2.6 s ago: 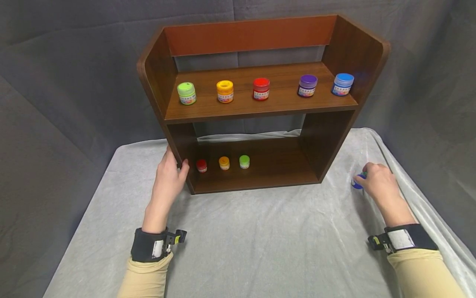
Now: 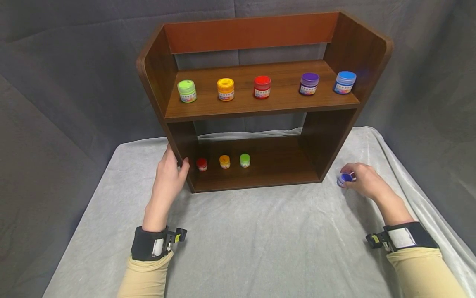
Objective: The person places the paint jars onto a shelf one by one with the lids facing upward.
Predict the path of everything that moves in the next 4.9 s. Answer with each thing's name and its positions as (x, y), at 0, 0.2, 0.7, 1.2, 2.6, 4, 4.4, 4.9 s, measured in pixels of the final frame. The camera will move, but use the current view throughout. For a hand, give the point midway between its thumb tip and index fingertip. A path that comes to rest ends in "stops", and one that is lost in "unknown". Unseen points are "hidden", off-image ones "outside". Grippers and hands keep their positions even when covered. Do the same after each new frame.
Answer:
small dark blue paint jar: (344, 180) (344, 180) (340, 177) (333, 177) (298, 164) (274, 156) (269, 157) (268, 158)
right hand: (336, 177) (337, 178) (332, 176) (326, 175) (295, 163) (271, 156) (267, 156) (266, 157)

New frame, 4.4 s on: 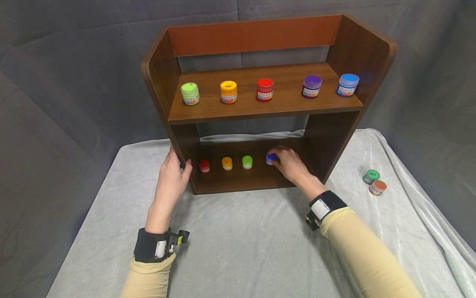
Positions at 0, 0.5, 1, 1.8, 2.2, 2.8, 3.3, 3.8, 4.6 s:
right hand: (270, 158) (268, 158) (267, 158) (268, 159) (268, 158) (271, 156) (275, 152) (284, 154) (308, 163)

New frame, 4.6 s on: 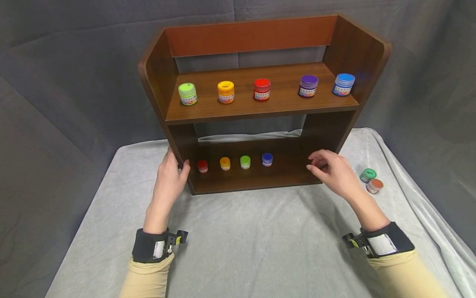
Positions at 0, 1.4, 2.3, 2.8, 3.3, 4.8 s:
small dark green paint jar: (367, 175) (367, 175) (367, 174) (366, 174) (361, 172) (342, 173)
right hand: (306, 162) (351, 162) (357, 170) (357, 171) (352, 168) (334, 171)

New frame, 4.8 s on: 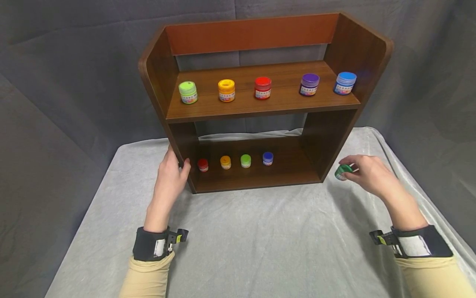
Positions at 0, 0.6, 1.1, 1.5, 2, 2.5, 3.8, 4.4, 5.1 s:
small dark green paint jar: (343, 172) (329, 172) (314, 170) (305, 164) (300, 155) (296, 154) (289, 156) stops
right hand: (335, 170) (323, 169) (309, 167) (302, 161) (296, 154) (292, 152) (286, 153) stops

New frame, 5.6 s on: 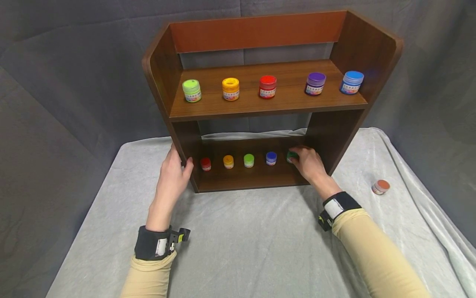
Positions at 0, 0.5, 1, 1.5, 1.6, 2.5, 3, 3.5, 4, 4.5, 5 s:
right hand: (288, 154) (289, 151) (291, 149) (296, 152) (298, 153) (325, 162) (352, 164) (366, 172) (373, 176) (373, 180) (371, 182)

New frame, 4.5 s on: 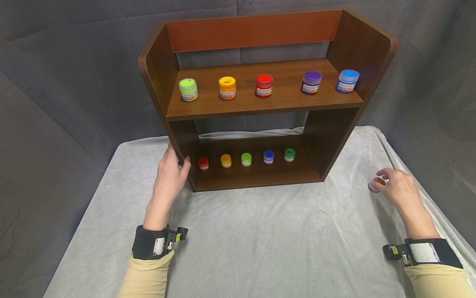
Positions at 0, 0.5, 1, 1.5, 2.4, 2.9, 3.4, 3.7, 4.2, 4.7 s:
small brown paint jar: (376, 185) (376, 184) (375, 182) (360, 179) (343, 181) (331, 181) (319, 179) (313, 175) (310, 170) (307, 164)
right hand: (369, 178) (367, 180) (365, 177) (352, 176) (337, 179) (326, 179) (314, 177) (308, 173) (306, 168) (305, 163)

